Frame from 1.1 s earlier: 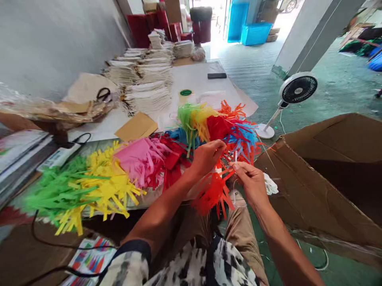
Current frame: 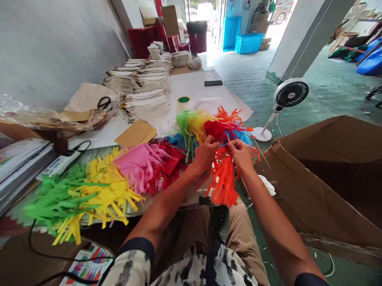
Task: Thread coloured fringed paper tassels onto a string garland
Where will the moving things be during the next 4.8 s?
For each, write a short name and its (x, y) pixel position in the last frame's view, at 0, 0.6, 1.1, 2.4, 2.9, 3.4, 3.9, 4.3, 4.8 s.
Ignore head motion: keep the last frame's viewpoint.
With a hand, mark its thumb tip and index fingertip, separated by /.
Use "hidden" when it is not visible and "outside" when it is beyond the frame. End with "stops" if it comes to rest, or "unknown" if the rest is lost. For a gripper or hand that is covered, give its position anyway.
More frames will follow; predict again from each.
white string: (229, 141) (225, 139) (227, 144) (208, 157) (210, 158) (208, 163) (209, 163) (211, 164) (209, 158)
orange paper tassel: (224, 180) (222, 179) (225, 181) (217, 195) stops
blue paper tassel: hidden hidden (207, 159) (204, 176) (196, 180) (197, 180) (198, 183) (202, 184) (202, 185)
left hand: (214, 148)/(218, 150) (219, 149)/(218, 150) (193, 138)/(189, 140) (211, 169)/(209, 166) (200, 160)/(200, 165) (201, 159)/(202, 166) (205, 162)/(205, 162) (208, 159)/(207, 162) (206, 157)/(207, 160)
right hand: (229, 142)/(227, 146) (227, 141)/(225, 143) (229, 146)/(227, 147) (213, 162)/(212, 164) (212, 162)/(213, 165) (208, 166)/(211, 170) (210, 166)/(212, 170) (210, 167)/(212, 171) (213, 164)/(214, 161)

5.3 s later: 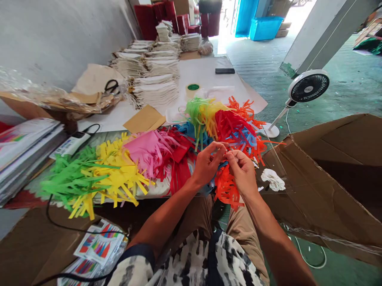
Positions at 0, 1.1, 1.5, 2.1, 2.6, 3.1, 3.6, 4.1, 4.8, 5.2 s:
white string: (227, 151) (243, 148) (248, 140) (242, 142) (242, 142) (230, 138) (226, 141) (225, 143) (217, 149) (217, 148)
blue paper tassel: (211, 181) (225, 167) (216, 168) (212, 168) (213, 168) (210, 167) (208, 168) (206, 172) stops
red paper tassel: (226, 124) (226, 124) (226, 124) (227, 123) (227, 124) (228, 130) (226, 129) (225, 130) (222, 133) (222, 133)
left hand: (227, 150)/(226, 153) (236, 159)/(233, 162) (229, 139)/(227, 135) (220, 134)/(222, 128) (226, 125)/(223, 114) (228, 137)/(227, 129) (228, 133)/(225, 132) (225, 136)/(223, 135) (219, 140)/(214, 138) (221, 145)/(215, 142)
right hand: (227, 152)/(224, 158) (242, 146)/(241, 152) (246, 142)/(243, 147) (242, 144)/(238, 149) (242, 145)/(238, 150) (230, 138)/(227, 142) (225, 143)/(225, 149) (222, 145)/(221, 149) (218, 150)/(216, 154) (216, 150)/(217, 155)

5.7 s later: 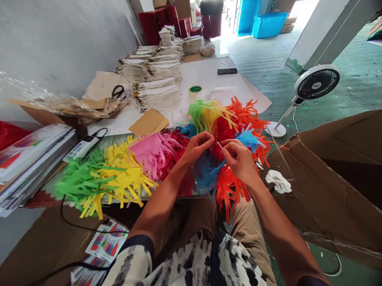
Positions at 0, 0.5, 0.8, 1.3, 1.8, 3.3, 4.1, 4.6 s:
white string: (220, 145) (222, 148) (223, 148) (224, 148) (228, 148) (224, 139) (223, 139) (231, 138)
red paper tassel: (222, 135) (223, 136) (223, 136) (221, 143) (222, 150) (214, 150) (214, 152) hidden
pink paper tassel: hidden hidden hidden hidden hidden (208, 114) (207, 111) (212, 152)
yellow paper tassel: (211, 116) (211, 116) (211, 116) (211, 116) (211, 116) (196, 123) (189, 121) (189, 121)
left hand: (217, 139)/(213, 143) (221, 145)/(216, 146) (222, 146)/(217, 146) (224, 144)/(221, 145) (224, 144)/(223, 144) (194, 118)/(198, 116) (209, 102)/(208, 102) (223, 142)/(218, 138)
right hand: (222, 149)/(222, 155) (223, 151)/(221, 155) (223, 150)/(222, 154) (222, 151)/(222, 151) (231, 147)/(230, 150) (223, 138)/(223, 143) (222, 138)/(222, 143) (232, 137)/(230, 141)

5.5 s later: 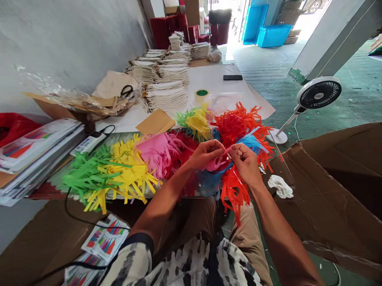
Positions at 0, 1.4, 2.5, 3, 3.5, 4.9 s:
white string: (230, 148) (227, 144) (220, 152) (221, 150) (224, 152) (238, 145)
pink paper tassel: (217, 161) (215, 159) (211, 160) (213, 161) (215, 162) (207, 166)
yellow paper tassel: (199, 122) (199, 122) (199, 122) (199, 122) (199, 122) (223, 129)
left hand: (227, 150)/(223, 152) (221, 144)/(218, 152) (217, 145)/(215, 150) (218, 147)/(217, 151) (224, 150)/(219, 152) (224, 106)/(225, 98)
right hand: (227, 150)/(229, 152) (231, 148)/(233, 146) (220, 155)/(222, 154) (221, 155)/(224, 153) (223, 153)/(226, 150) (234, 147)/(231, 153)

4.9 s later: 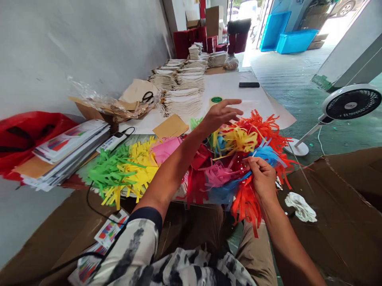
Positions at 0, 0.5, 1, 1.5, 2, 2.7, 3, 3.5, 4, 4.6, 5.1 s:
white string: (253, 155) (247, 159) (252, 158) (256, 153) (251, 155) (247, 156) (248, 157) (247, 159) (245, 151) (244, 156) (242, 156)
pink paper tassel: (218, 174) (218, 174) (220, 173) (224, 176) (220, 178) (218, 180) (219, 182) (217, 184) (217, 179) (217, 180) (216, 184)
yellow paper tassel: (239, 139) (243, 140) (240, 139) (244, 161) (238, 165) (234, 167) (236, 167) (237, 162) (235, 162) (235, 166) (235, 169)
left hand: (241, 115)/(241, 107) (239, 155)/(241, 159) (246, 128)/(242, 130) (251, 156)/(247, 157) (249, 161)/(245, 159) (243, 158)/(241, 161) (243, 159)/(242, 160) (244, 162)/(239, 161) (240, 153)/(237, 154) (243, 155)/(235, 155) (242, 152)/(240, 154)
right hand: (249, 157)/(245, 163) (246, 159)/(242, 163) (253, 158)/(247, 159) (255, 154)/(251, 152) (248, 155)/(244, 155) (245, 156)/(243, 157) (244, 157)/(243, 158) (244, 155)/(243, 160) (245, 154)/(242, 162) (241, 156)/(241, 166) (242, 157)/(241, 161)

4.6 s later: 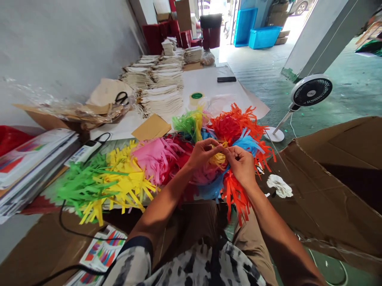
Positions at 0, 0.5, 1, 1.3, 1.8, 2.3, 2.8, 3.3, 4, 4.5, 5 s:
white string: (227, 148) (225, 148) (226, 150) (228, 149) (225, 150) (228, 149) (224, 146) (220, 148) (220, 149) (219, 149) (216, 149)
yellow paper tassel: (218, 159) (219, 161) (218, 164) (213, 159) (211, 162) (212, 162) (214, 165) (213, 165) (211, 165) stops
green paper tassel: (184, 125) (184, 125) (184, 125) (184, 125) (184, 125) (182, 127) (202, 146) (201, 147) (201, 151) stops
left hand: (225, 147)/(219, 149) (224, 144)/(223, 147) (225, 151)/(223, 151) (200, 143)/(202, 142) (193, 138)/(195, 140) (178, 115)/(181, 112) (218, 150)/(217, 147) (219, 154)/(220, 155) (217, 153)/(214, 150) (218, 154)/(213, 149) (218, 157)/(212, 155)
right hand: (223, 148)/(225, 158) (224, 149)/(225, 154) (221, 155)/(223, 154) (230, 148)/(231, 150) (226, 149)/(227, 151) (229, 149)/(229, 151) (221, 150)/(222, 150) (218, 152)/(219, 152) (216, 151)/(219, 153) stops

